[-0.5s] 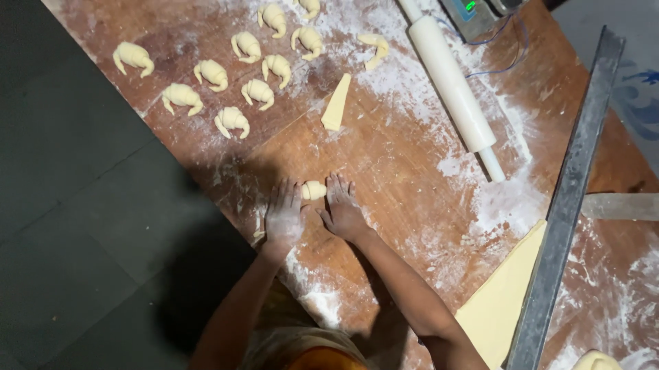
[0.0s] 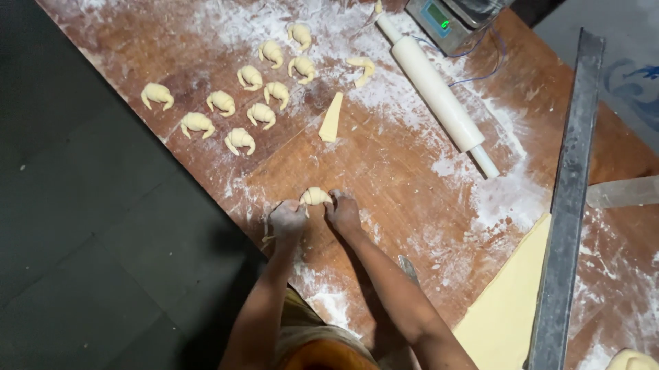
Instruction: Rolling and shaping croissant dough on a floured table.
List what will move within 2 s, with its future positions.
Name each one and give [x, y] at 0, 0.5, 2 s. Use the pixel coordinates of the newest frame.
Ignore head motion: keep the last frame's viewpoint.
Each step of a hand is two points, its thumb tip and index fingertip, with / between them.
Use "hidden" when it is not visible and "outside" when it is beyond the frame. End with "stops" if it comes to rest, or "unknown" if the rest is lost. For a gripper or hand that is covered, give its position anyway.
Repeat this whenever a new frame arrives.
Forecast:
rolled croissant dough: [315, 196] [315, 200] [174, 160]
left hand: [303, 199]/[298, 197] [308, 211]/[296, 204] [169, 174]/[153, 157]
right hand: [325, 200]/[329, 193] [326, 210]/[331, 204] [181, 172]/[190, 169]

